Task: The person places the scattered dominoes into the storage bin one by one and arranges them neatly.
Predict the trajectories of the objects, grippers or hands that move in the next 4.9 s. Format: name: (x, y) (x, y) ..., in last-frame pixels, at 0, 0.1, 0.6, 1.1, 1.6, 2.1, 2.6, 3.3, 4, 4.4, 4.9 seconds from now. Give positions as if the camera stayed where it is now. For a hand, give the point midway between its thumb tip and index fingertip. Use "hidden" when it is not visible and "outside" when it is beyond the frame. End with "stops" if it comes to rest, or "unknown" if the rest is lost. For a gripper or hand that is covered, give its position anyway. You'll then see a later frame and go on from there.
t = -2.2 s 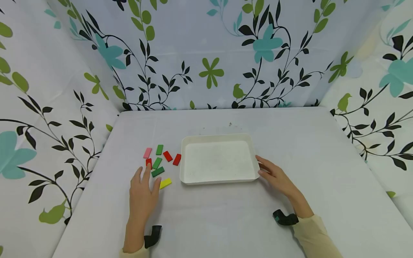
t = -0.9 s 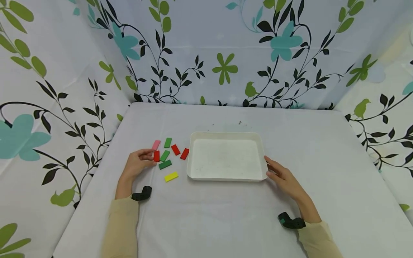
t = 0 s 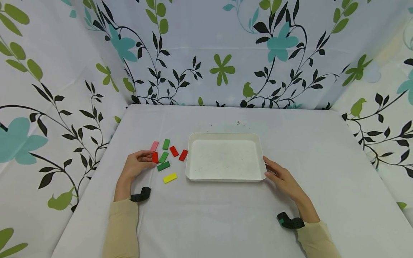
red domino: (155, 157) (155, 157) (155, 152) (175, 138) (219, 138) (245, 148) (252, 154) (255, 157) stops
left hand: (152, 157) (151, 157) (151, 152) (171, 139) (215, 138) (241, 147) (247, 154) (250, 157) (250, 158) (250, 157) (246, 145)

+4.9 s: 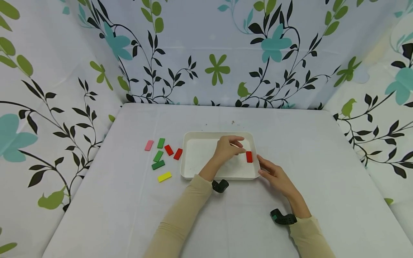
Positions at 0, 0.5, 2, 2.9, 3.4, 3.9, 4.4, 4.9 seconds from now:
left hand: (241, 144) (196, 129) (144, 143) (147, 144) (149, 144) (147, 142) stops

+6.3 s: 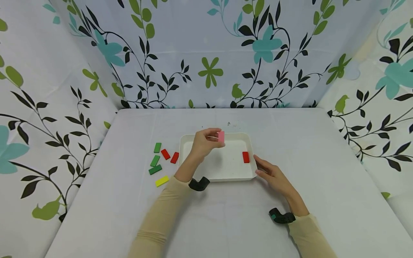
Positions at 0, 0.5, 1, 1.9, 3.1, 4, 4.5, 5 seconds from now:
pink domino: (221, 137) (231, 144) (235, 148) (239, 154) stops
left hand: (219, 137) (228, 144) (231, 147) (234, 153) (235, 155) (235, 155) (234, 154) (229, 143)

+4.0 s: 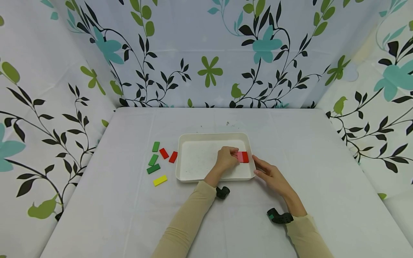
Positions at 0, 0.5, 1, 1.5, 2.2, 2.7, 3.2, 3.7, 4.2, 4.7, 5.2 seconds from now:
yellow domino: (161, 180) (161, 180) (161, 180) (161, 180) (161, 180) (161, 179) (166, 180) (167, 181) (165, 177) (170, 157) (189, 138)
left hand: (234, 155) (233, 154) (228, 143) (183, 138) (152, 169) (158, 176) (163, 179) (163, 180) (163, 177) (167, 158) (187, 138)

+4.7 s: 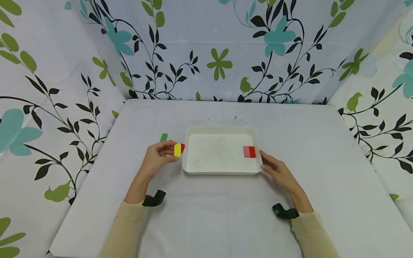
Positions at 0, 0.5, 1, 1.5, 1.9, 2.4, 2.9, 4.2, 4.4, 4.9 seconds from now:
yellow domino: (177, 150) (197, 131) (221, 128) (234, 136) (238, 141) (240, 146) (241, 149) stops
left hand: (175, 150) (194, 132) (217, 128) (230, 136) (235, 141) (236, 147) (237, 149) (237, 149) (237, 144) (230, 130)

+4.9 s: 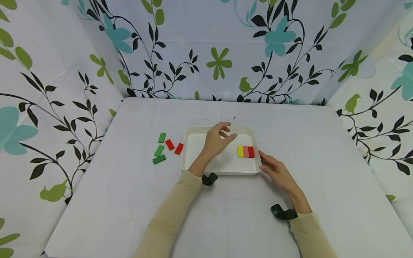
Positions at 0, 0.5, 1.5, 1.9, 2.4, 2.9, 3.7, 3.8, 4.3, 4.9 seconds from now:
green domino: (162, 138) (162, 138) (162, 138) (162, 138) (162, 138) (159, 135) (162, 124) (164, 123) (194, 124) (221, 132)
left hand: (230, 130) (180, 114) (156, 134) (157, 136) (159, 137) (157, 136) (159, 124) (162, 123) (189, 124) (217, 132)

